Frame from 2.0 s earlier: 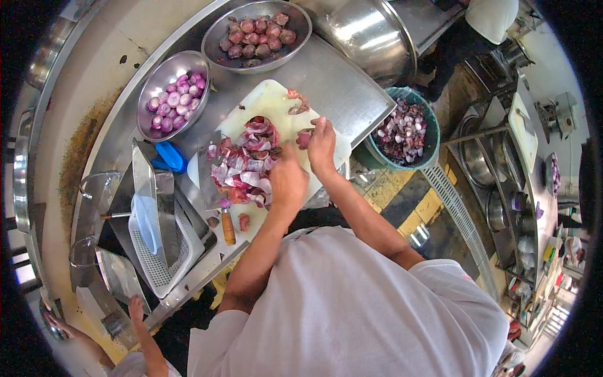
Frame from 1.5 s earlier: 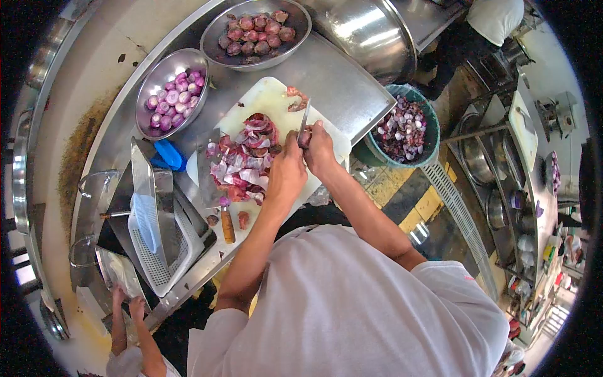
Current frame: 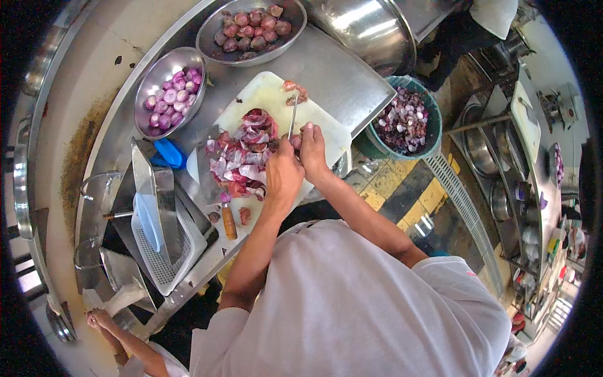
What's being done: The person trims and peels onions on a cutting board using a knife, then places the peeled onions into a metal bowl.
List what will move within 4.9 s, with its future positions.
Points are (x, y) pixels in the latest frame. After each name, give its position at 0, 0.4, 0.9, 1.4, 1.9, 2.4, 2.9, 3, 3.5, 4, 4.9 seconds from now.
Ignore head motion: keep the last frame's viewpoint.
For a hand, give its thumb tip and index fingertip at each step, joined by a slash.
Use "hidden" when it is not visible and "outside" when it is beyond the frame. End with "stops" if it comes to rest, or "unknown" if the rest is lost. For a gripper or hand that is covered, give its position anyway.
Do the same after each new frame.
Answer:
small wooden-handled knife: (291, 130) (291, 130) (287, 130) (268, 128) (257, 125) (238, 132) (203, 167) (199, 171) (201, 192) (255, 93) (257, 92)
cleaver: (214, 184) (214, 184) (214, 184) (214, 184) (214, 184) (214, 184) (214, 184) (214, 184) (214, 184) (214, 184) (202, 180)
red onion: (297, 141) (300, 140) (297, 137) (300, 143) (304, 142) (313, 147) (281, 115) (241, 106) hidden hidden hidden
left hand: (293, 150)/(290, 142) (291, 152)/(288, 140) (289, 151)/(285, 143) (274, 148)/(272, 141) (259, 143)/(260, 144) (242, 150)/(239, 149) (212, 175)/(207, 162) (209, 181)/(204, 169) (209, 203)/(205, 189) (262, 94)/(268, 86) (218, 216)/(206, 200)
right hand: (309, 123)/(300, 133) (313, 122)/(302, 127) (312, 119)/(308, 122) (309, 140)/(299, 130) (309, 145)/(294, 131) (327, 146)/(300, 136) (278, 102)/(273, 104) (246, 92)/(242, 95) (265, 114)/(266, 97) (291, 140)/(286, 124) (272, 173)/(246, 142)

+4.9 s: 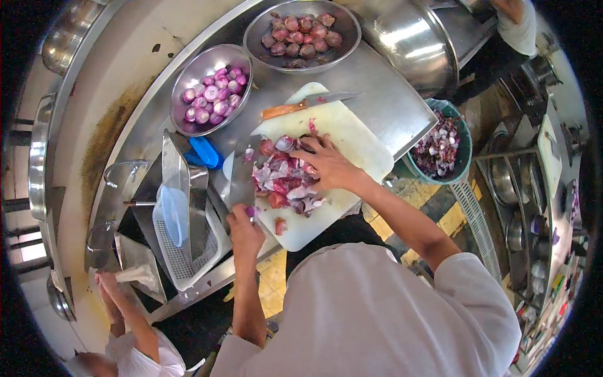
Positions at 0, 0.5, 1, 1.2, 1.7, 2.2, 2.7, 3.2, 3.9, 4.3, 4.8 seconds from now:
cleaver: (243, 187) (235, 187) (274, 189) (266, 175) (452, 128) (334, 144) (266, 204) (245, 178) (294, 171) (435, 160) (336, 166)
pile of onion skins: (285, 176) (289, 171) (291, 166) (297, 154) (460, 132) (466, 140) hidden hidden hidden hidden hidden
left hand: (254, 224)/(244, 207) (230, 227)/(228, 218) (276, 213)/(275, 205) (274, 214)/(274, 206) (437, 161)/(434, 153) (321, 206)/(319, 193) (278, 250)/(271, 243) (252, 216)/(248, 207) (312, 219)/(310, 212) (409, 196)/(407, 184) (312, 205)/(314, 193)
right hand: (315, 189)/(293, 154) (321, 205)/(302, 155) (305, 188)/(291, 148) (311, 178)/(296, 140) (450, 153)/(466, 121) (443, 147)/(451, 133) (312, 191)/(303, 171) (322, 181)/(316, 168) (306, 194)/(310, 162) (455, 134)/(460, 118) (492, 120)/(492, 117)

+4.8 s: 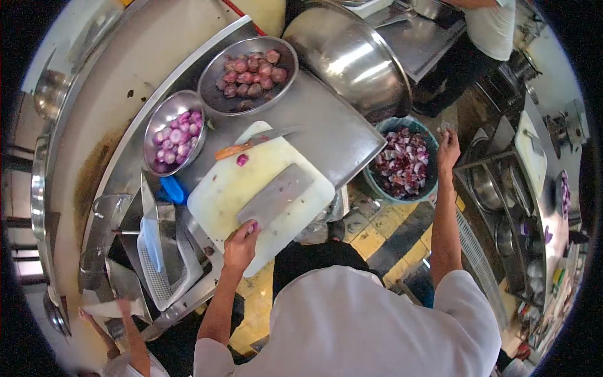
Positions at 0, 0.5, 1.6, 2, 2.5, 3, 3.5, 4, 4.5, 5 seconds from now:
cleaver: (273, 200) (262, 207) stops
metal bowl of peeled onions: (175, 133) (175, 133) (277, 183) (361, 200) (355, 193) (353, 191) (383, 201) (326, 184) (182, 178) (172, 138)
left hand: (254, 236)/(255, 225) (180, 154)/(187, 150) (247, 241)/(252, 230) (313, 240)/(319, 228) (316, 234)/(319, 223) (312, 233)/(317, 214) (333, 239)/(338, 215) (282, 234)/(285, 219) (181, 227)/(181, 213) (174, 168)/(177, 163)
right hand: (447, 131)/(448, 128) (404, 186)/(411, 179) (397, 213)/(403, 205) (414, 238)/(421, 232) (424, 237)/(428, 231) (434, 224)/(442, 216) (371, 246)/(376, 191) (350, 207)/(337, 188) (266, 104)/(266, 93) (274, 118)/(267, 103)

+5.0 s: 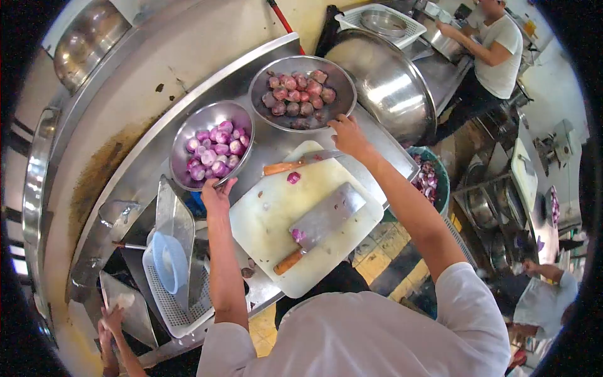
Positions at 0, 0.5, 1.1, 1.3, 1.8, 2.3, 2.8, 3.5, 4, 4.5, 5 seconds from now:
small wooden-handled knife: (302, 162) (302, 162) (302, 160) (289, 170) (204, 168) (220, 152) stops
cleaver: (325, 219) (325, 219) (304, 237) (301, 243) (302, 245) (300, 248) (287, 239) (328, 227) (337, 203) (303, 217) (330, 235)
red onion: hidden hidden hidden hidden hidden hidden (324, 95) (338, 214) stops
left hand: (215, 179)/(218, 174) (276, 230)/(272, 230) (278, 277)/(283, 265) (272, 284)/(277, 271) (276, 284)/(279, 275) (277, 290)/(277, 281) (293, 279)/(287, 280) (312, 270)/(307, 259) (324, 251)/(321, 241) (296, 258)/(290, 249) (314, 281)/(309, 272)
right hand: (335, 139)/(329, 124) (334, 134)/(331, 125) (291, 177)/(283, 164) (282, 183)/(271, 173) (207, 190)/(198, 188) (293, 103)/(291, 97) (328, 108)/(326, 95) (342, 223)/(339, 209) (343, 226)/(341, 213) (344, 225)/(341, 209) (339, 224)/(338, 214)

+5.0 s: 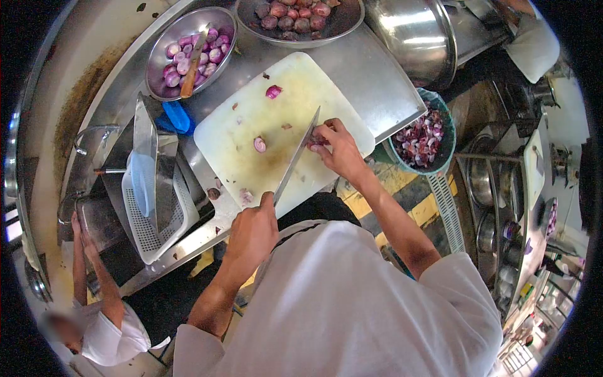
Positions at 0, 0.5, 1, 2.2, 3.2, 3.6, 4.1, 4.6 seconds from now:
cleaver: (296, 157) (298, 134) (263, 143) (303, 138) (303, 143) (301, 142) (327, 134) (261, 146)
red onion: (318, 137) (329, 146) (314, 89) stops
red onion: hidden hidden (316, 18) (331, 144) (334, 151) (330, 143) (329, 144) (330, 117)
left hand: (273, 212)/(269, 200) (278, 173)/(274, 163) (254, 187)/(250, 183) (279, 183)/(276, 172) (279, 179)/(275, 173) (277, 190)/(273, 180) (298, 184)/(297, 174) (253, 189)/(248, 186)
right hand: (316, 148)/(316, 135) (329, 156)/(334, 139) (317, 22)/(314, 11) (330, 154)/(330, 135) (334, 162)/(339, 147) (331, 154)/(334, 136) (332, 154)/(333, 138) (335, 128)/(332, 98)

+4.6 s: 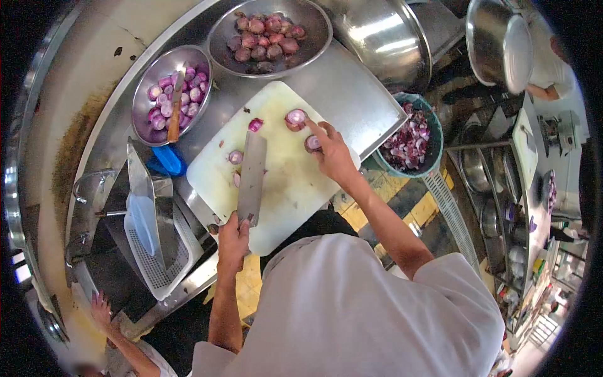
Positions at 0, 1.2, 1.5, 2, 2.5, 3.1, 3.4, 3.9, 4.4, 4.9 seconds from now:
cleaver: (251, 181) (257, 180) (276, 169) (306, 179) (290, 170) (299, 184) (302, 185) (299, 176) (302, 191) (318, 161)
red onion: (313, 143) (294, 116) stops
red onion: hidden (307, 68) (321, 164) (325, 166) (330, 170) (319, 169) (317, 169) (315, 173) (317, 175) (318, 178)
left hand: (250, 223)/(245, 220) (255, 224)/(253, 220) (263, 216)/(260, 206) (284, 226)/(281, 219) (276, 206)/(272, 199) (276, 234)/(272, 226) (283, 239)/(278, 229) (284, 223)/(279, 216) (284, 242)/(278, 236) (301, 211)/(297, 204)
right hand: (318, 154)/(311, 125) (304, 77)/(309, 56) (324, 170)/(321, 155) (324, 174)/(324, 162) (330, 181)/(332, 161) (319, 177)/(317, 164) (319, 178)/(317, 166) (316, 178)/(317, 168) (318, 182)/(317, 172) (320, 188)/(319, 177)

